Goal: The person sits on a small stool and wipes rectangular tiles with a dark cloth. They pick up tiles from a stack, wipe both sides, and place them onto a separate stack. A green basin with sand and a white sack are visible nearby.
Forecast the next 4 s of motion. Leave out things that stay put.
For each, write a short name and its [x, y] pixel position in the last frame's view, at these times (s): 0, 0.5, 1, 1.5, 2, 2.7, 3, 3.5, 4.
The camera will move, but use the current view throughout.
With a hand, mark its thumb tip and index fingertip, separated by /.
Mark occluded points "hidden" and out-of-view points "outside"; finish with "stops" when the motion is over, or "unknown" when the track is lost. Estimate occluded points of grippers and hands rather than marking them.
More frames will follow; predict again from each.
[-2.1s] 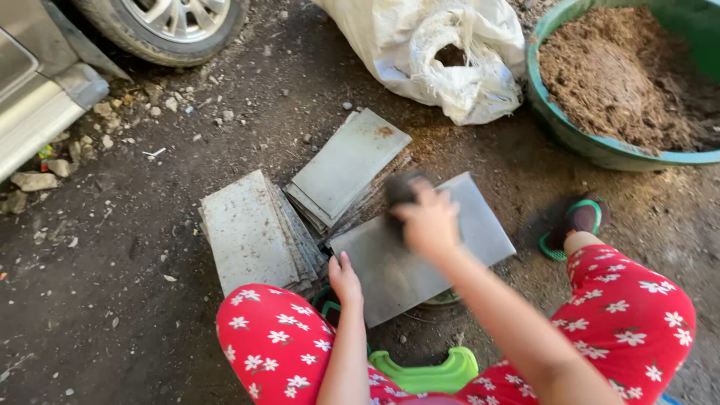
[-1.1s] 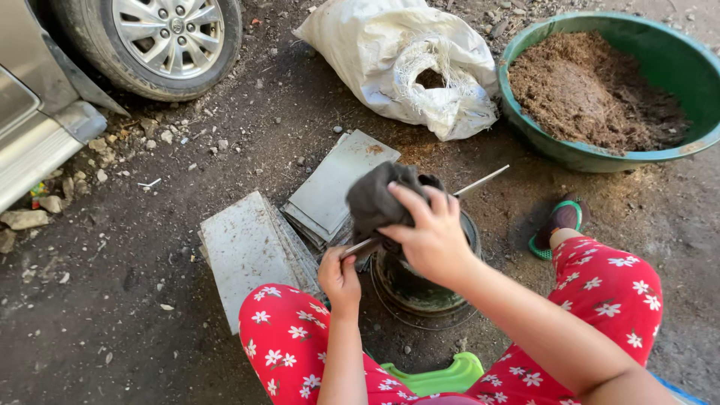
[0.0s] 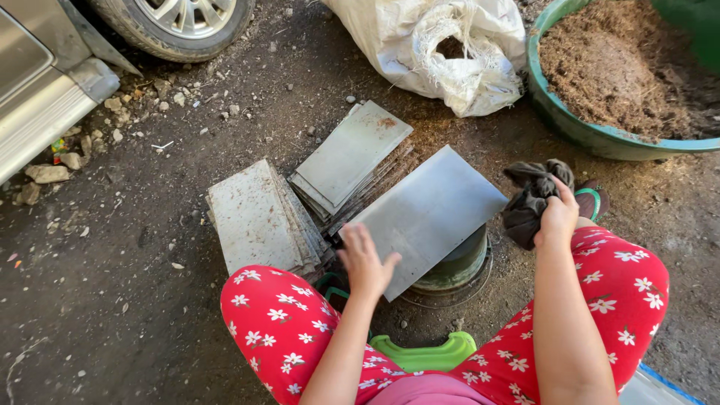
dark cloth: [533, 200] [541, 193] [420, 180] [534, 129] [441, 156] [544, 179] [582, 172] [431, 219] [418, 203]
gray rectangular tile: [423, 222] [429, 209] [429, 174] [441, 214] [432, 207] [463, 212] [447, 227] [421, 247] [445, 237]
left hand: [401, 257]/[358, 225] [405, 270]/[410, 244] [359, 220]/[366, 208] [382, 238]/[395, 220] [379, 236]/[389, 216] [405, 268]/[421, 243] [395, 280]/[412, 260] [365, 245]/[338, 234] [372, 256]/[367, 255]
right hand: [547, 196]/[549, 170] [556, 196]/[561, 171] [419, 217]/[404, 208] [519, 158]/[510, 157] [444, 191]/[437, 186] [554, 171]/[552, 155] [593, 186]/[580, 166] [440, 237]/[427, 229] [418, 218]/[410, 210]

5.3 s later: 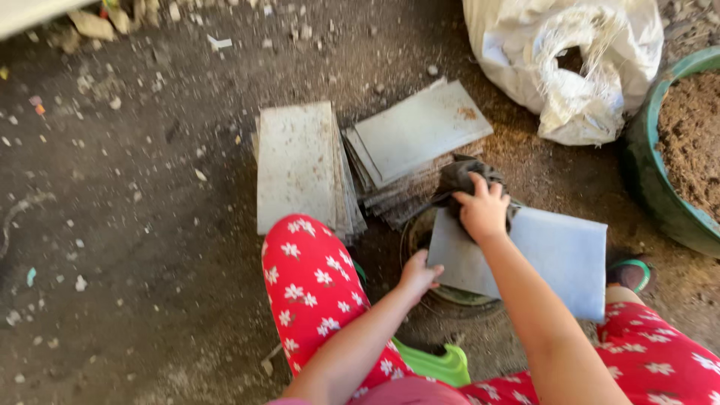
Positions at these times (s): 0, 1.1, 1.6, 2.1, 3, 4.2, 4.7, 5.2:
dark cloth: [467, 189] [490, 167] [460, 230] [524, 222] [534, 256] stops
gray rectangular tile: [518, 259] [502, 251] [501, 232] [491, 235] [486, 159] outside outside hidden
left hand: [442, 267]/[439, 258] [418, 263]/[419, 259] [412, 236]/[421, 236] [411, 242]/[417, 239] [378, 223]/[388, 208] [394, 239]/[401, 230] [389, 218]/[392, 218] [397, 135]/[385, 145]
right hand: [467, 206]/[455, 195] [512, 169]/[506, 154] [441, 254]/[452, 246] [493, 241]/[505, 219] [497, 254]/[517, 225] outside outside [508, 257]/[526, 236]

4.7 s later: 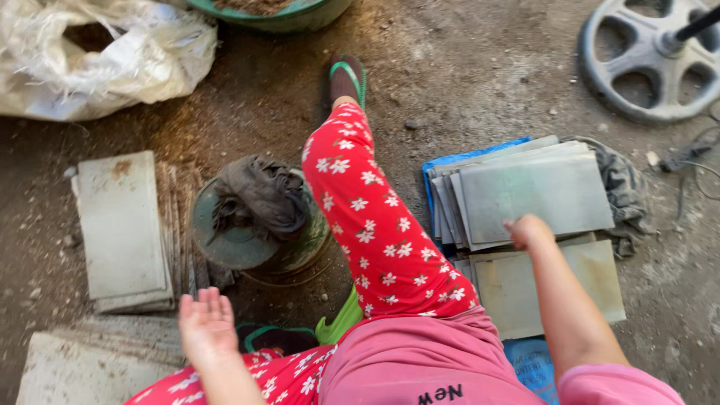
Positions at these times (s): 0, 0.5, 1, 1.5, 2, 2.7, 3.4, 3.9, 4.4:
dark cloth: [259, 198] [259, 198] [259, 198] [259, 198] [259, 198] [259, 198] [259, 198] [250, 183] [200, 230]
gray rectangular tile: [119, 225] [119, 225] [119, 225] [118, 207] [133, 192] outside [42, 235] [86, 230] [252, 207]
left hand: [184, 301]/[190, 294] [60, 286]/[72, 300] [139, 274]/[133, 275] [181, 241]/[164, 257] [151, 224]/[168, 221] outside [34, 282]/[26, 288] [63, 320]/[68, 319] [230, 283]/[230, 280]
right hand: [497, 221]/[510, 241] [227, 222]/[211, 196] [234, 212]/[227, 198] [233, 212]/[225, 199] [232, 214]/[223, 200] [231, 214]/[224, 202] [233, 211]/[225, 200] [261, 191]/[246, 176] [212, 216]/[195, 207]

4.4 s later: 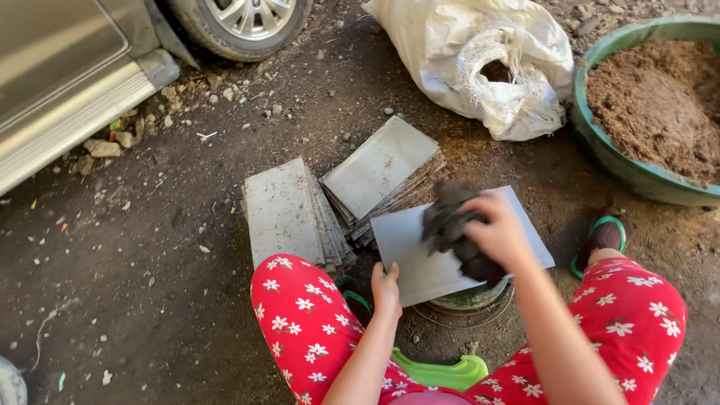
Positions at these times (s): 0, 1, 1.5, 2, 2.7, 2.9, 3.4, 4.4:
dark cloth: [461, 228] [433, 198] [563, 165] [449, 239] [416, 248] [478, 226] [573, 187] [543, 171]
gray rectangular tile: [461, 244] [458, 250] [454, 250] [445, 246] [450, 241] [451, 244] [453, 238] [451, 243]
left hand: [396, 263]/[395, 261] [386, 264]/[387, 263] [388, 267]/[389, 266] [382, 266]/[383, 262] [389, 267]/[389, 258] [387, 259]/[390, 260] [451, 320]/[456, 309] [477, 177]/[485, 147]
right hand: [469, 228]/[467, 213] [423, 236]/[421, 222] [530, 170]/[533, 157] [439, 274]/[439, 266] [412, 276]/[405, 264] [472, 253]/[469, 243] [576, 188]/[585, 177] [532, 180]/[533, 161]

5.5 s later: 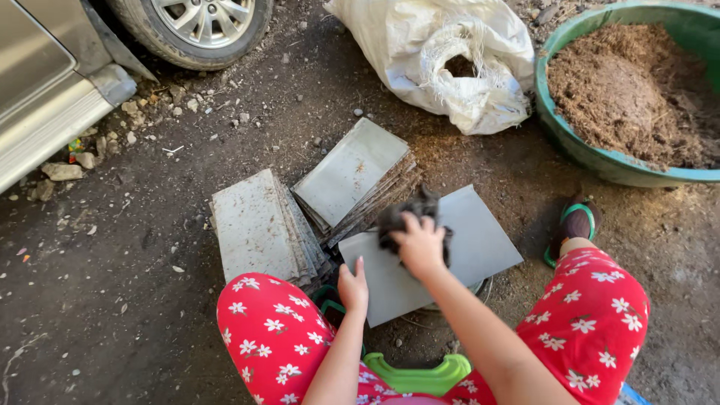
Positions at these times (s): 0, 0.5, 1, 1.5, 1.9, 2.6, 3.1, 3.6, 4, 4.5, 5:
dark cloth: [413, 227] [480, 163] [474, 225] [490, 170] [428, 190] [525, 155] [518, 158] [560, 185] [543, 192] [392, 243] [530, 170]
gray rectangular tile: [432, 254] [419, 252] [410, 256] [419, 250] [429, 251] [424, 216] [416, 222] [440, 249] [445, 234] [438, 233] [425, 246]
left hand: [361, 256]/[351, 267] [356, 254]/[349, 267] [355, 261]/[347, 276] [350, 254]/[345, 267] [357, 255]/[352, 267] [355, 217]/[354, 219] [350, 225]/[347, 218] [407, 285]/[414, 281] [356, 263]/[365, 250] [373, 261]/[373, 249] [363, 269]/[362, 266]
right hand: [405, 246]/[393, 236] [468, 175]/[459, 163] [464, 247]/[459, 236] [483, 184]/[475, 169] [424, 209]/[420, 197] [534, 155]/[530, 135] [511, 175]/[501, 162] [577, 176]/[580, 159] [557, 177]/[559, 160] [386, 262]/[372, 250] [519, 178]/[516, 164]

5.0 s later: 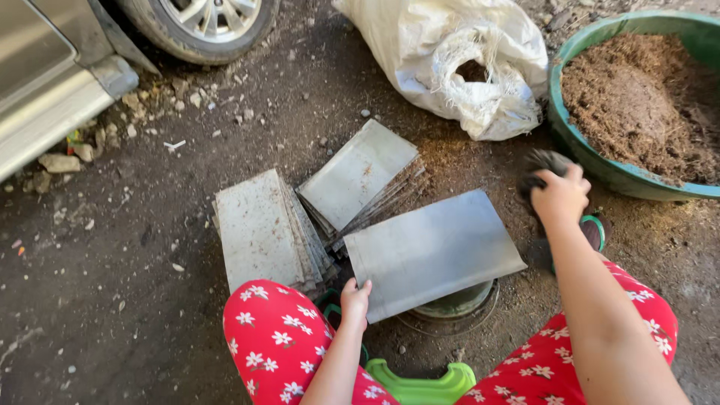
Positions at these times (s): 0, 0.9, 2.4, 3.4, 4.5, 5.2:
dark cloth: [547, 182] [544, 184] [548, 187] [455, 198] [422, 230] [539, 228]
gray rectangular tile: [433, 254] [432, 252] [431, 238] [438, 271] [427, 256] [426, 257]
left hand: [370, 277]/[369, 273] [360, 258]/[361, 261] [431, 195]/[415, 209] [357, 259]/[357, 268] [349, 262]/[347, 270] [345, 256]/[344, 265]
right hand: [535, 190]/[532, 175] [530, 187]/[529, 175] [563, 178]/[563, 160] [453, 225]/[441, 209] [421, 252]/[406, 240] [524, 229]/[522, 213]

